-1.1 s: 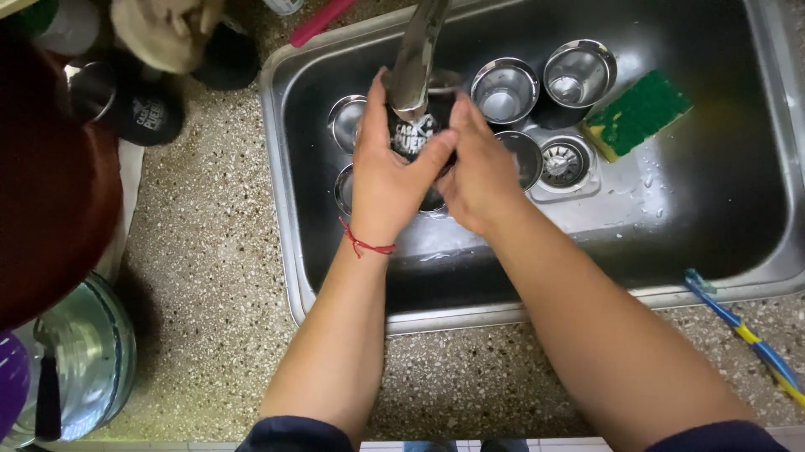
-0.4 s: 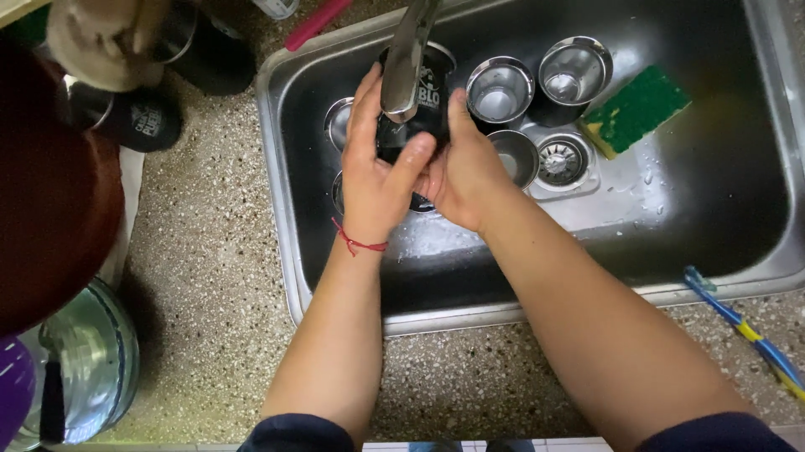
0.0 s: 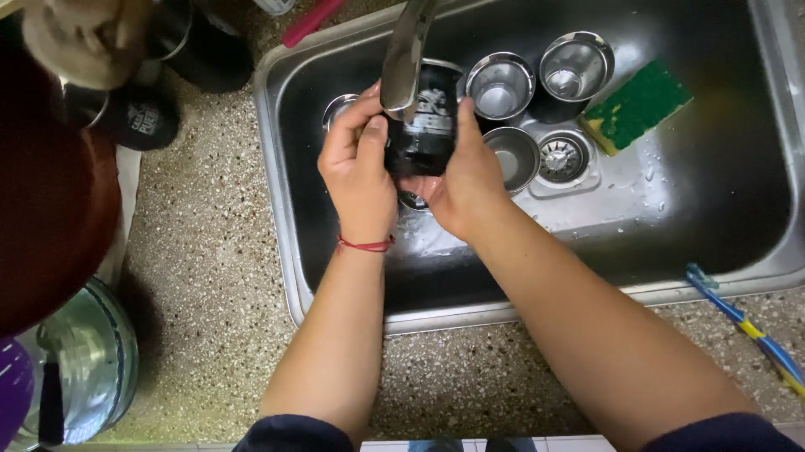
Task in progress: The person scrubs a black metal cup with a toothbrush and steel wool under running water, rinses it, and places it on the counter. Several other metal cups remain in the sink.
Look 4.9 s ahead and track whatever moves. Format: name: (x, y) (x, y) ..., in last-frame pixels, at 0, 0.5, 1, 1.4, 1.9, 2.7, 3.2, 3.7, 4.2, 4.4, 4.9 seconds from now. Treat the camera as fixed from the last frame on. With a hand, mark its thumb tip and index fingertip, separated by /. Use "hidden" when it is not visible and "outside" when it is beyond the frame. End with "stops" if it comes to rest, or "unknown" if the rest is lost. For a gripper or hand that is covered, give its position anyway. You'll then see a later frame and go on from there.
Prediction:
black metal cup with white logo: (421, 119) (426, 132) (404, 140) (458, 133) (512, 129) (414, 151) (420, 135) (364, 284) hidden hidden (357, 446)
left hand: (374, 123)/(387, 100) (395, 128)/(411, 106) (360, 115)/(385, 87) (415, 123)/(417, 151) (408, 137)/(432, 143) (384, 102)/(391, 75) (442, 143)/(389, 74) (383, 255)/(330, 156) (401, 271)/(365, 170) (384, 270)/(346, 183) (309, 272)/(346, 264)
right hand: (462, 94)/(424, 106) (483, 96)/(456, 92) (419, 135)/(424, 94) (457, 118)/(454, 75) (518, 82)/(488, 76) (445, 133)/(449, 113) (468, 99)/(468, 78) (380, 184)/(365, 171) (392, 154)/(362, 160) (368, 174)/(356, 183) (341, 276)/(356, 256)

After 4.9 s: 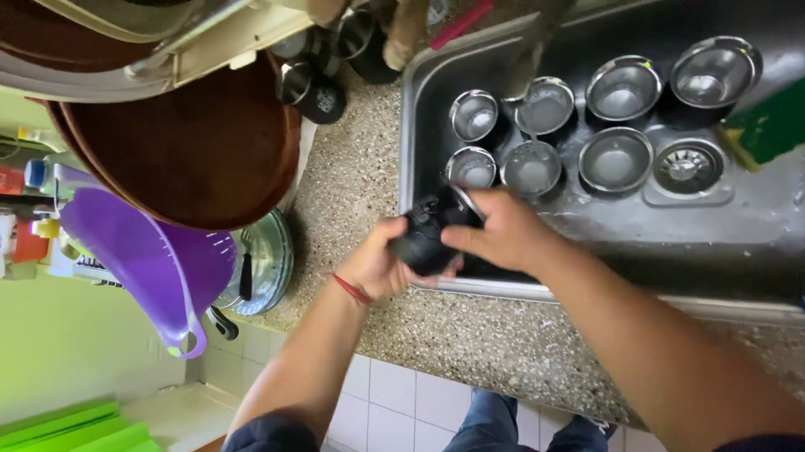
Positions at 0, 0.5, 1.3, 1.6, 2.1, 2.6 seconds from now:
black metal cup with white logo: (434, 231) (304, 174) (308, 143) (305, 148) (56, 192) (56, 192)
left hand: (415, 227)/(443, 230) (344, 197)/(324, 174) (344, 139)/(295, 144) (340, 145)/(292, 141) (421, 233)/(407, 206) (619, 274)/(654, 219)
right hand: (437, 233)/(452, 222) (446, 215)/(433, 189) (453, 229)/(446, 229) (452, 240)/(443, 241) (743, 424)/(728, 405) unknown

